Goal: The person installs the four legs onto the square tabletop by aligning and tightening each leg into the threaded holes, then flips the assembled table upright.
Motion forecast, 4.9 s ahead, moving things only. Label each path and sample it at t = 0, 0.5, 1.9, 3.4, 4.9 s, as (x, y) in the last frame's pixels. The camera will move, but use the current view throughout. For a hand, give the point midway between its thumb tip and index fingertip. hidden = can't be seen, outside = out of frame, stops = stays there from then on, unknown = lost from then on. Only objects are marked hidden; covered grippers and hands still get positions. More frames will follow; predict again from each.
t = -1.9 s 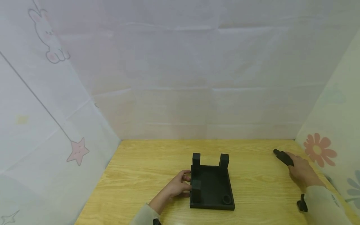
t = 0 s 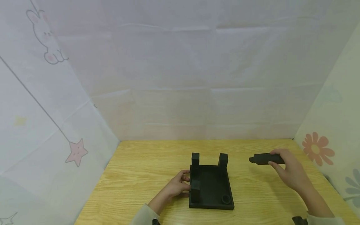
black screw-in table leg: (268, 159) (256, 168) (237, 187) (228, 190) (228, 191)
right hand: (265, 160) (254, 169) (234, 186) (222, 191) (220, 193)

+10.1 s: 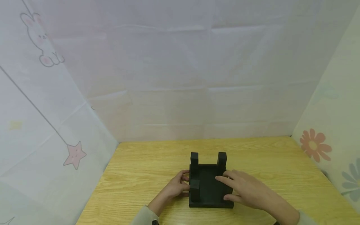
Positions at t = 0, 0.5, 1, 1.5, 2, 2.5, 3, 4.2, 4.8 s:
right hand: (215, 189) (219, 192) (220, 194) (217, 191) (215, 190) (220, 193) (221, 194) (224, 177) (227, 172)

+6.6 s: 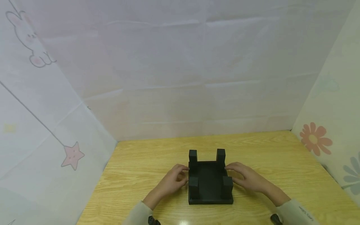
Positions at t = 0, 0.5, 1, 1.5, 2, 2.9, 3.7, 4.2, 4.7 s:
black square tabletop with attached legs: (210, 182) (210, 182) (210, 182) (210, 182) (210, 182) (211, 174) (210, 160) (210, 158) (208, 156)
black screw-in table leg: (227, 186) (227, 186) (227, 186) (227, 185) (227, 186) (228, 163) (223, 135) (219, 129) (221, 152)
left hand: (184, 174) (184, 180) (185, 187) (187, 187) (186, 187) (189, 176) (186, 161) (187, 155) (184, 151)
right hand: (223, 174) (225, 179) (230, 191) (223, 187) (221, 187) (221, 176) (225, 159) (225, 150) (225, 148)

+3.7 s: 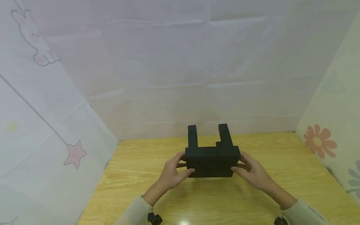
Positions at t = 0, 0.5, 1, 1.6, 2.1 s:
black screw-in table leg: (225, 136) (222, 130) (223, 153) (224, 182) (225, 183)
left hand: (188, 161) (189, 155) (186, 151) stops
right hand: (227, 160) (227, 151) (228, 149) (225, 148) (224, 151)

